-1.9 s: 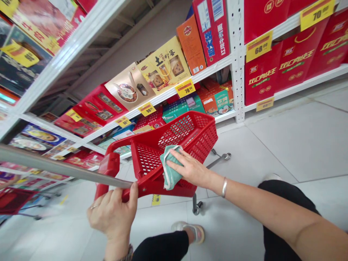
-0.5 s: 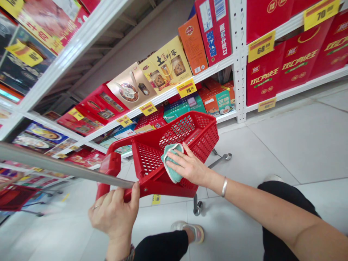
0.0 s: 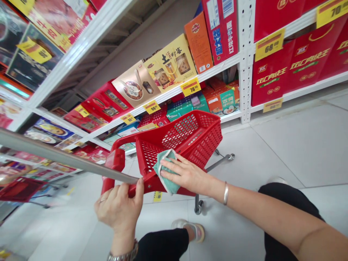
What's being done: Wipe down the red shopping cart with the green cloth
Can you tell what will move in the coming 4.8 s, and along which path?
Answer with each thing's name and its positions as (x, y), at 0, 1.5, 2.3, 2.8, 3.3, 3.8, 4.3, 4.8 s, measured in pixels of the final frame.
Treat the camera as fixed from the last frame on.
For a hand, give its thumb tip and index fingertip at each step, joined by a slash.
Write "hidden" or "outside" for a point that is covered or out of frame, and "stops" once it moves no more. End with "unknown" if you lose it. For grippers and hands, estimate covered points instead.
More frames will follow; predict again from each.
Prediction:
green cloth: (167, 171) (169, 156) (171, 154) (162, 161) (169, 158) (175, 152) (183, 145) (182, 146)
left hand: (133, 184)/(130, 195) (140, 182)/(134, 196) (141, 180)/(135, 195) stops
right hand: (171, 177)/(160, 174) (176, 163)/(165, 163) (180, 164)/(165, 157) (170, 174)/(158, 171) (178, 167)/(165, 166) (182, 161)/(174, 160) (190, 149)/(177, 144) (186, 150)/(178, 149)

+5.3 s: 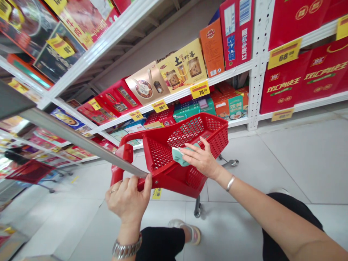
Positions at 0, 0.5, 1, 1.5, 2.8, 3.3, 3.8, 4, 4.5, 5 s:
green cloth: (183, 155) (196, 141) (172, 165) (207, 138) (187, 160) (216, 133) (207, 133) (179, 164) (184, 164) (208, 140)
red shopping cart: (176, 153) (175, 153) (175, 154) (172, 158) (172, 158) (172, 158) (172, 160) (173, 160) (174, 159) (172, 157)
left hand: (148, 174)/(139, 187) (147, 173)/(140, 185) (145, 178)/(138, 190) (136, 189)/(131, 194) (139, 186)/(134, 195) (132, 193)/(129, 199) (132, 193)/(127, 203) (140, 189)/(133, 200) (139, 188)/(135, 197) (140, 185)/(136, 196)
right hand: (187, 157)/(181, 159) (201, 143)/(194, 143) (176, 169)/(172, 171) (214, 140)/(206, 139) (192, 162)/(187, 165) (224, 135)/(214, 133) (218, 137)/(207, 133) (185, 167)/(178, 170) (189, 170)/(187, 173) (215, 141)/(208, 141)

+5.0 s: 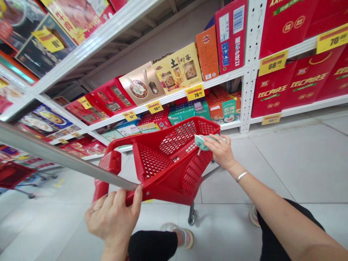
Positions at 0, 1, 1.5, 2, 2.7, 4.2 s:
green cloth: (202, 143) (187, 154) (176, 164) (186, 154) (180, 160) (169, 169)
red shopping cart: (166, 159) (173, 154) stops
left hand: (131, 189)/(127, 201) (149, 179)/(143, 191) (151, 180)/(147, 192) (155, 179)/(148, 188) (155, 180)/(149, 188) (129, 189)/(124, 177)
right hand: (209, 144)/(202, 144) (194, 156)/(185, 156) (185, 166)/(176, 167) (195, 155)/(185, 155) (189, 163)/(178, 163) (177, 170)/(168, 171)

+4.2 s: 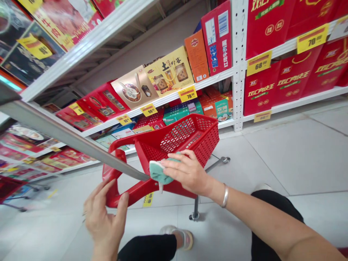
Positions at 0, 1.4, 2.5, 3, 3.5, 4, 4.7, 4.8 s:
green cloth: (162, 171) (164, 172) (160, 177) (167, 170) (181, 149) (166, 167) (157, 181) (152, 185)
red shopping cart: (167, 154) (167, 156) (164, 158) (163, 162) (160, 155) (158, 153) (153, 154) (153, 154)
left hand: (123, 194)/(117, 182) (118, 167)/(124, 165) (118, 169)/(121, 169) (120, 173)/(122, 172) (125, 166)/(129, 165) (125, 163)/(129, 163) (121, 166)/(126, 167) (121, 165)/(126, 167)
right hand: (170, 172)/(161, 173) (177, 168)/(167, 172) (170, 178)/(161, 180) (179, 168)/(169, 171) (193, 152)/(182, 150) (173, 169)/(167, 172) (168, 182)/(160, 184) (162, 189)/(156, 189)

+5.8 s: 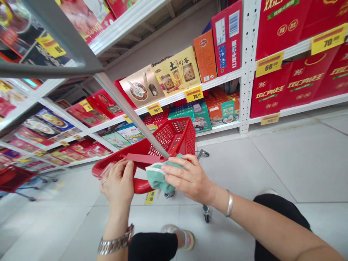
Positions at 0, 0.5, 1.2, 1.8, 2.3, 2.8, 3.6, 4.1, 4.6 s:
green cloth: (161, 176) (188, 151) (179, 158) (166, 171) (185, 152) (169, 165) (163, 179) (157, 193) (159, 186)
right hand: (169, 180)/(163, 181) (195, 153)/(186, 151) (187, 160)/(177, 159) (180, 171)/(168, 172) (194, 153)/(183, 152) (180, 169)/(170, 168) (172, 184)/(164, 184) (164, 200)/(161, 202) (168, 189)/(163, 192)

